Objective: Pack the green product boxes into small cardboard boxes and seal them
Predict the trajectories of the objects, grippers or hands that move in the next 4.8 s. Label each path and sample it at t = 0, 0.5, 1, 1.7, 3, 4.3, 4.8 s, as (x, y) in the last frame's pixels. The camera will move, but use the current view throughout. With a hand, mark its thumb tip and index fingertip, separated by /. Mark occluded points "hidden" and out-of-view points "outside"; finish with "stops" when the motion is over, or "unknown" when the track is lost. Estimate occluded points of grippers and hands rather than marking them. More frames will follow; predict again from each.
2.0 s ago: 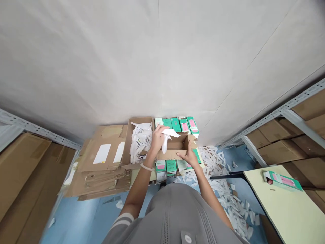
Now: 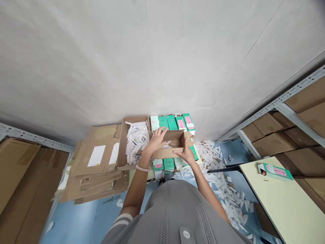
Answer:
small brown cardboard box: (171, 144) (169, 144) (168, 144) (169, 144) (166, 144) outside outside
bunch of white paper strips: (168, 144) (168, 144) (168, 144) (168, 144) (165, 144) (301, 221) outside
right hand: (174, 152)/(187, 137) (174, 152)/(187, 138) (174, 152)/(187, 138) (174, 152)/(187, 138) (174, 153)/(187, 138) outside outside

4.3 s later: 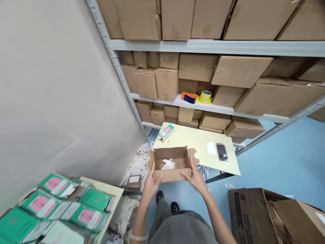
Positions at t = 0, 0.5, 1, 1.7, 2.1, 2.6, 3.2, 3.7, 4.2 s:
small brown cardboard box: (172, 163) (194, 137) (194, 131) stops
bunch of white paper strips: (168, 164) (190, 141) (190, 135) stops
green and pink product box: (166, 132) (166, 132) (166, 132) (168, 131) (167, 131) (174, 125) (199, 122) (199, 119) (198, 119)
left hand: (162, 174)/(153, 161) (184, 143)/(182, 135) (185, 139)/(183, 133) (166, 138)/(162, 133) (165, 137)/(162, 133) (170, 131)/(167, 125) (190, 118)/(187, 109) (190, 116)/(193, 115) (187, 115)/(185, 113)
right hand: (183, 173)/(191, 156) (199, 149)/(209, 141) (200, 141)/(203, 133) (207, 130)/(206, 127) (207, 131)/(206, 129) (189, 119)/(189, 117) (208, 122)/(205, 123) stops

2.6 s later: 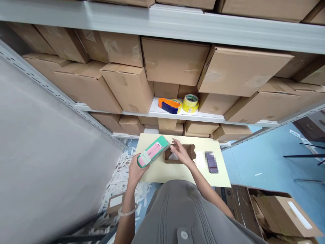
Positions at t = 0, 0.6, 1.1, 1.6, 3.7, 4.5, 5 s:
green and pink product box: (153, 151) (185, 146) (187, 145) (185, 144) (178, 156) (181, 155) (181, 155)
left hand: (147, 164)/(142, 155) (174, 152)/(168, 137) (174, 152)/(177, 148) (168, 146)/(165, 140) unknown
right hand: (172, 147)/(172, 139) (198, 147)/(194, 147) (199, 147)/(194, 146) (196, 146)/(192, 145) (185, 157)/(185, 156) (191, 158)/(191, 151) (185, 163)/(185, 156)

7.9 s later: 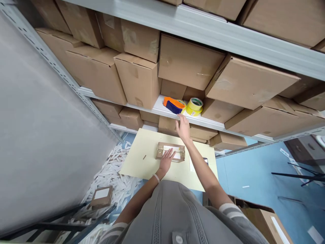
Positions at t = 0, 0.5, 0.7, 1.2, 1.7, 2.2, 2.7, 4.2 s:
orange and blue tape dispenser: (174, 105) (173, 105) (180, 125) (183, 149) (180, 150) (182, 150) (184, 149) (194, 160)
left hand: (168, 159)/(175, 152) (168, 159)/(175, 152) (168, 160)/(175, 152) (168, 161)/(175, 153) (170, 148)/(172, 147) (176, 152)/(177, 150) (177, 150)/(179, 149) (189, 151)/(191, 149)
right hand: (178, 123)/(177, 116) (176, 110)/(177, 109) (188, 126)/(185, 130) (190, 141)/(194, 150) (186, 140)/(190, 150) (188, 141)/(192, 150) (194, 140)/(195, 150) unknown

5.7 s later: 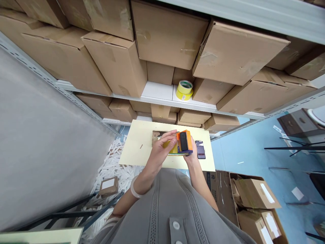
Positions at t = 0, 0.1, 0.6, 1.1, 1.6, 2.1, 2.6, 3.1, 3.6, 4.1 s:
left hand: (176, 139)/(181, 141) (176, 140)/(180, 141) (175, 141)/(176, 141) (178, 142)/(180, 142) (178, 143)/(179, 144) (176, 141)/(178, 144) (173, 137)/(172, 140) (178, 142)/(175, 138) (180, 145)/(175, 139) (175, 144)/(173, 140)
right hand: (187, 133)/(184, 137) (187, 133)/(185, 137) (186, 135)/(183, 138) (183, 138)/(180, 142) unknown

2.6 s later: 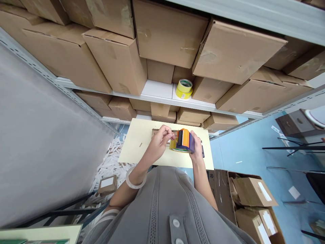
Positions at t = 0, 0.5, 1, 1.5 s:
left hand: (173, 134)/(172, 137) (178, 138)/(174, 134) (179, 142)/(175, 135) (175, 140)/(173, 137)
right hand: (192, 132)/(190, 139) (188, 133)/(185, 137) (188, 133)/(184, 138) (184, 134)/(183, 138)

